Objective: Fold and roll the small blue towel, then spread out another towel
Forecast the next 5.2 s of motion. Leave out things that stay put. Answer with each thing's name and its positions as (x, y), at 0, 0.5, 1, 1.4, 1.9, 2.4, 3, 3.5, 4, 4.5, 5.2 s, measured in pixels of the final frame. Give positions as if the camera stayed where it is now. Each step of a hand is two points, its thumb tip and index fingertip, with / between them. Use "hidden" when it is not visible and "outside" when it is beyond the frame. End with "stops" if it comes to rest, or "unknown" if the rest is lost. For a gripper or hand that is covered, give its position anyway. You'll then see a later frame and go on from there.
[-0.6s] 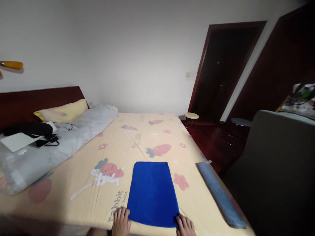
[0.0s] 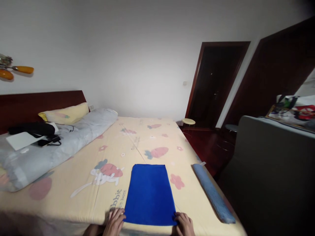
left hand: (120, 221)/(126, 219) (124, 207)/(127, 203) (129, 215)/(135, 205) (142, 222)/(148, 208) (130, 216)/(136, 205) (125, 214)/(135, 207) (123, 206)/(127, 200) (128, 214)/(134, 205) (131, 217)/(135, 204) (145, 218)/(148, 201) (121, 216)/(132, 206)
right hand: (176, 224)/(173, 221) (175, 210)/(172, 209) (167, 216)/(163, 208) (156, 225)/(154, 210) (171, 218)/(165, 208) (173, 214)/(166, 208) (174, 212)/(169, 206) (172, 218)/(165, 209) (167, 225)/(167, 208) (158, 218)/(153, 202) (176, 221)/(166, 208)

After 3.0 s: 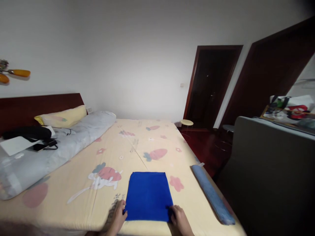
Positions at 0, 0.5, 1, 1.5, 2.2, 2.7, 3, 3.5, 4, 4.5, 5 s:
left hand: (122, 212)/(126, 205) (127, 219)/(133, 210) (130, 223)/(134, 208) (145, 222)/(148, 205) (120, 222)/(132, 211) (120, 221)/(128, 217) (121, 213)/(127, 204) (144, 223)/(149, 207) (137, 220)/(141, 204) (130, 220)/(135, 206) (122, 218)/(132, 209)
right hand: (174, 216)/(168, 209) (172, 222)/(165, 213) (167, 229)/(166, 212) (158, 222)/(152, 205) (176, 225)/(166, 212) (176, 223)/(169, 216) (175, 213)/(171, 207) (155, 223)/(151, 209) (166, 222)/(168, 206) (167, 221)/(165, 206) (175, 218)/(169, 210)

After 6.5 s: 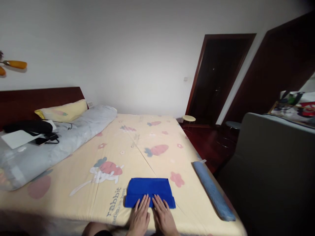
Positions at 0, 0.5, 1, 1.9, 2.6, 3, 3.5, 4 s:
small blue towel: (150, 191) (149, 192) (149, 193) (149, 198) (149, 198) (148, 200) (148, 195) (149, 195)
left hand: (147, 212)/(151, 199) (127, 208)/(138, 197) (123, 207)/(134, 199) (145, 213)/(150, 195) (127, 209)/(135, 194) (124, 207)/(131, 198) (126, 198)/(131, 188) (139, 203)/(143, 189)
right hand: (155, 212)/(153, 199) (172, 206)/(165, 197) (174, 207)/(168, 201) (153, 210)/(149, 195) (171, 211)/(164, 196) (170, 206)/(165, 198) (168, 197)/(164, 186) (161, 202)/(158, 188)

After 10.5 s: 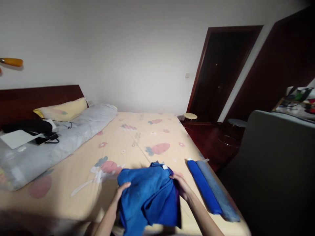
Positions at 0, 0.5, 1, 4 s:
pile of purple and blue towels: (150, 195) (78, 152) (93, 176) (77, 178)
blue towel with white tag: hidden hidden (98, 171) (163, 190)
right hand: (170, 178)/(167, 175) (184, 188)/(178, 185) (189, 205)/(185, 205) (170, 189)/(169, 185)

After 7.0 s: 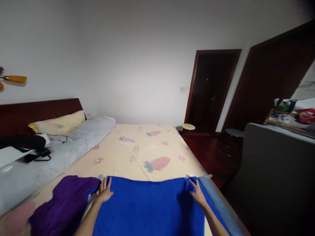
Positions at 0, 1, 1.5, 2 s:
blue towel with white tag: (150, 207) (147, 207) (146, 211) (145, 216)
right hand: (192, 191)/(190, 182) (199, 217)/(199, 218) unknown

